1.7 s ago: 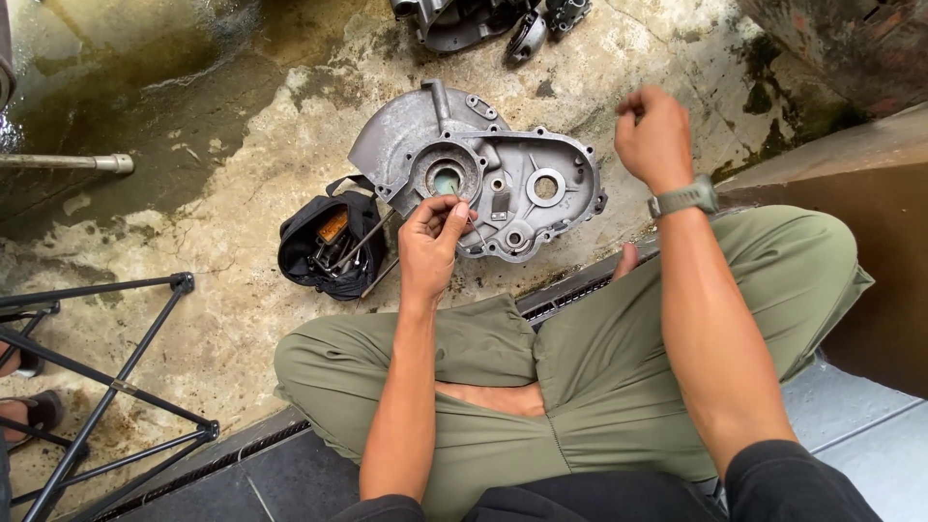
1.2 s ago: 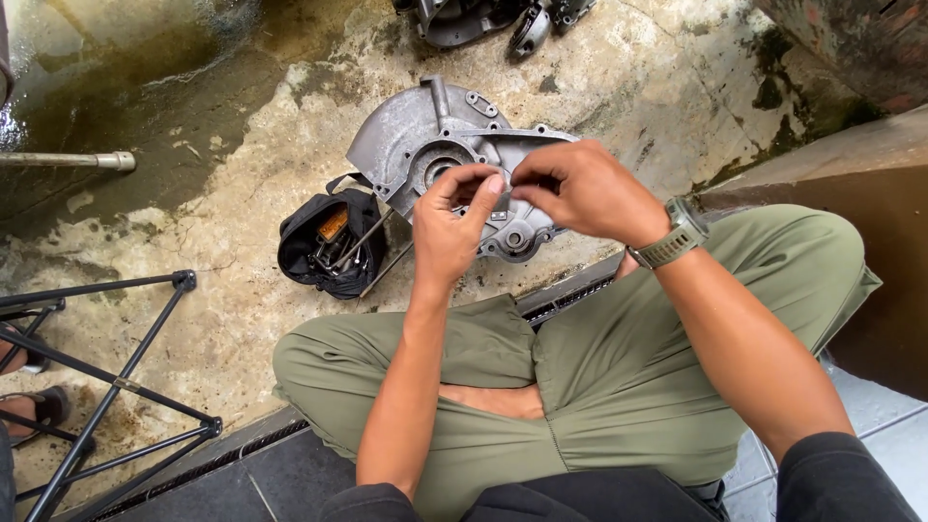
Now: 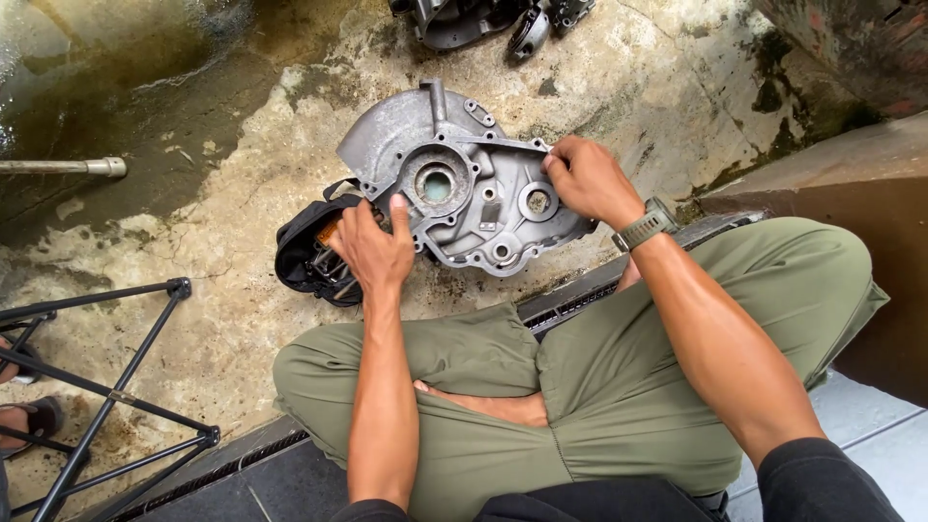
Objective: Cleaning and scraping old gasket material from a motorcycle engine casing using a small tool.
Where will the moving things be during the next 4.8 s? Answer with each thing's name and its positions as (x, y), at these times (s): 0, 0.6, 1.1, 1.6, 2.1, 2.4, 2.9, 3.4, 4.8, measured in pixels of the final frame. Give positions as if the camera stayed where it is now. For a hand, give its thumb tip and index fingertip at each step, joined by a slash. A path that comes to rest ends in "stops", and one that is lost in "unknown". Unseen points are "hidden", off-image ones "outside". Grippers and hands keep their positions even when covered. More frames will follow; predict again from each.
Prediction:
silver engine casing half: (471, 178) (460, 187) (461, 195) stops
thin metal scraper tool: (550, 151) (537, 171) (445, 241) (455, 242) (460, 238) (445, 245) (441, 254) stops
left hand: (399, 200)/(375, 205) (384, 209)/(367, 205) (390, 213)/(371, 209) (391, 215)/(372, 208) stops
right hand: (550, 167)/(549, 173) (540, 184)/(539, 188) (453, 244)/(441, 244) (459, 247)/(448, 195) (466, 246)/(450, 225) (451, 248)/(438, 247) (450, 255)/(438, 252) (449, 254)/(436, 252) (450, 253)/(443, 255)

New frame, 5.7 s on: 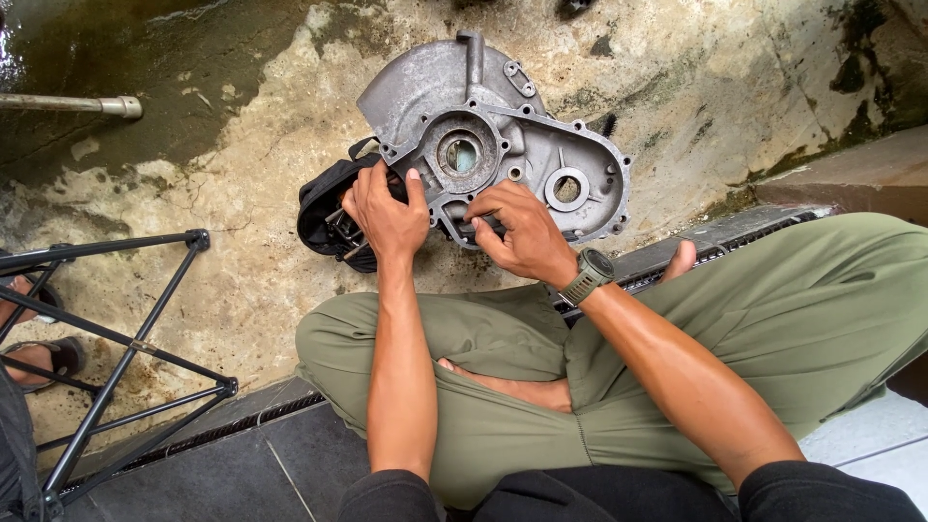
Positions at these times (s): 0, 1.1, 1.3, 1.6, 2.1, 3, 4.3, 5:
thin metal scraper tool: (470, 220) (472, 213) (470, 217) (475, 219) (464, 217) (593, 141) (478, 229) (479, 232)
right hand: (476, 218)/(467, 220) (478, 212)/(469, 212) (477, 213)/(468, 217) (479, 217)/(472, 220) (474, 215)/(461, 215) (566, 156)/(559, 152) (486, 227)/(476, 231) (488, 229)/(483, 235)

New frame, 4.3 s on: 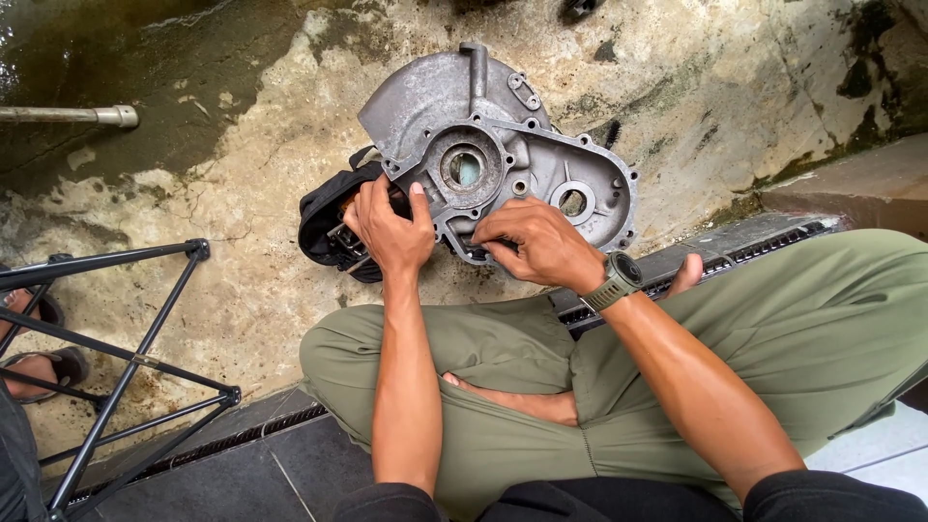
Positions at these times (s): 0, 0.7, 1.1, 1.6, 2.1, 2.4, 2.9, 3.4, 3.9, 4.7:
thin metal scraper tool: (478, 244) (479, 246) (478, 245) (478, 248) (477, 246) (475, 244) (478, 242) (523, 200) (485, 222) (490, 237)
right hand: (487, 242)/(476, 246) (488, 244)/(483, 250) (488, 241)/(485, 248) (487, 247)/(484, 254) (484, 244)/(479, 251) (484, 242)/(477, 244) (491, 239)/(478, 244) (535, 205)/(521, 206) (499, 222)/(489, 224) (497, 233)/(494, 242)

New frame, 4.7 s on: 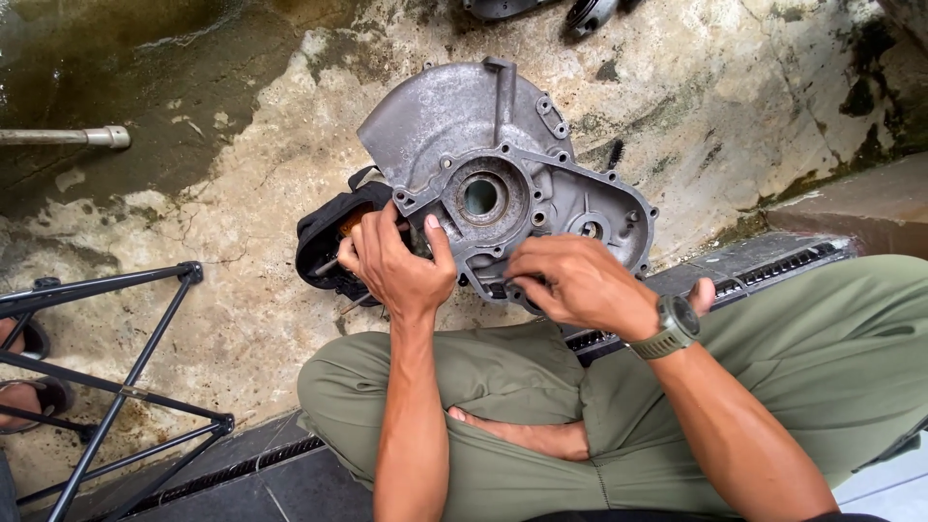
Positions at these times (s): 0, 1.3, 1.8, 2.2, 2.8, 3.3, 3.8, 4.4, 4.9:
thin metal scraper tool: (510, 280) (515, 275) (519, 263) (516, 260) (527, 258) (519, 264) (525, 257) (638, 182) (675, 155)
right hand: (519, 276)/(514, 285) (514, 275)/(525, 280) (515, 270)/(521, 274) (518, 265)/(525, 269) (532, 263)/(532, 260) (527, 269)/(521, 265) (534, 262)/(529, 259) (603, 185)/(596, 186) (662, 151)/(651, 175)

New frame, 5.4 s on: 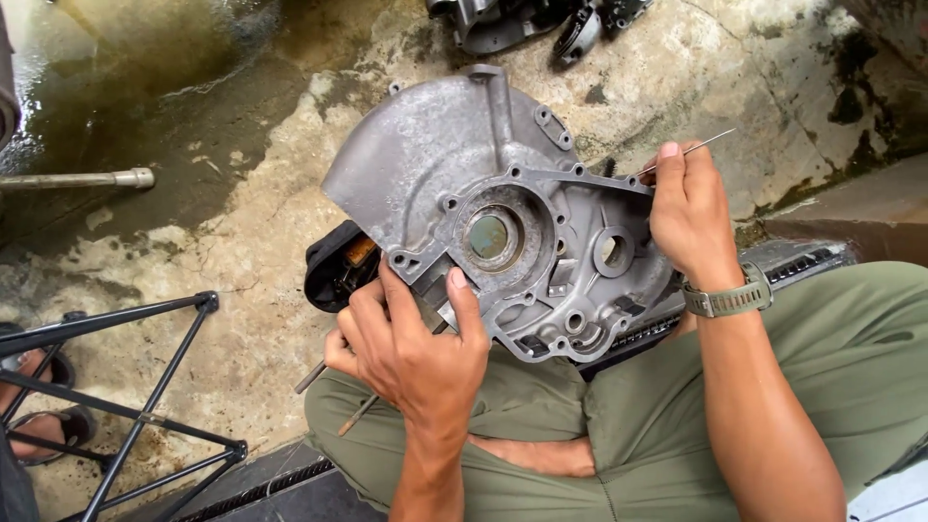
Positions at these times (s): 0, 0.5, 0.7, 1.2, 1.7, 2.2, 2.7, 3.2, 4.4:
silver engine casing half: (525, 220) (505, 201) stops
thin metal scraper tool: (687, 151) (648, 163) (639, 167) (638, 166) (579, 192) (568, 191) (536, 211) (532, 220) (533, 224)
left hand: (453, 267)/(392, 252) (429, 227)/(394, 212) (428, 226)/(396, 211) (426, 227)/(402, 214) (424, 219)/(396, 208) (423, 215)/(397, 211) (428, 217)/(399, 213) stops
right hand: (679, 150)/(654, 172) (641, 158)/(626, 177) (633, 164)/(619, 179) (643, 156)/(616, 162) (577, 182)/(562, 197) (559, 191)/(549, 203) (543, 217)/(533, 214) (538, 223)/(533, 221) (538, 227)/(532, 225)

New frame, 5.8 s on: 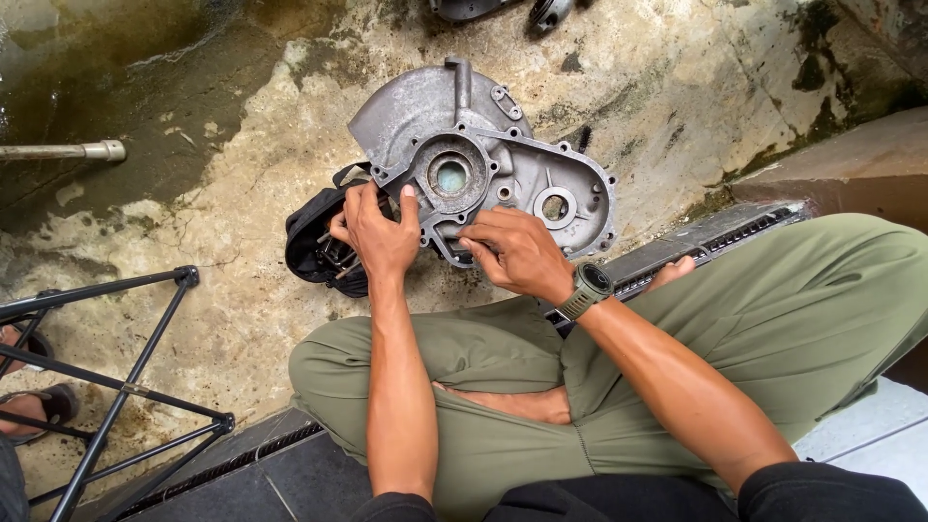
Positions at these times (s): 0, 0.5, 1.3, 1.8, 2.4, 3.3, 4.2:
silver engine casing half: (481, 173) (482, 172) (482, 174) (482, 173) (484, 172) (498, 187) (549, 168)
thin metal scraper tool: (460, 239) (454, 242) (462, 242) (455, 241) (455, 244) (466, 250) (514, 220)
left hand: (409, 190)/(382, 180) (410, 190)/(383, 182) (410, 191)/(384, 181) (408, 190)/(384, 180) (409, 189)/(383, 177) (420, 203)/(394, 189) (503, 249)/(461, 204)
right hand: (464, 239)/(463, 242) (465, 240)/(452, 240) (470, 243)/(465, 244) (467, 239)/(454, 244) (465, 243)/(457, 245) (475, 251)/(467, 249) (521, 229)/(513, 226)

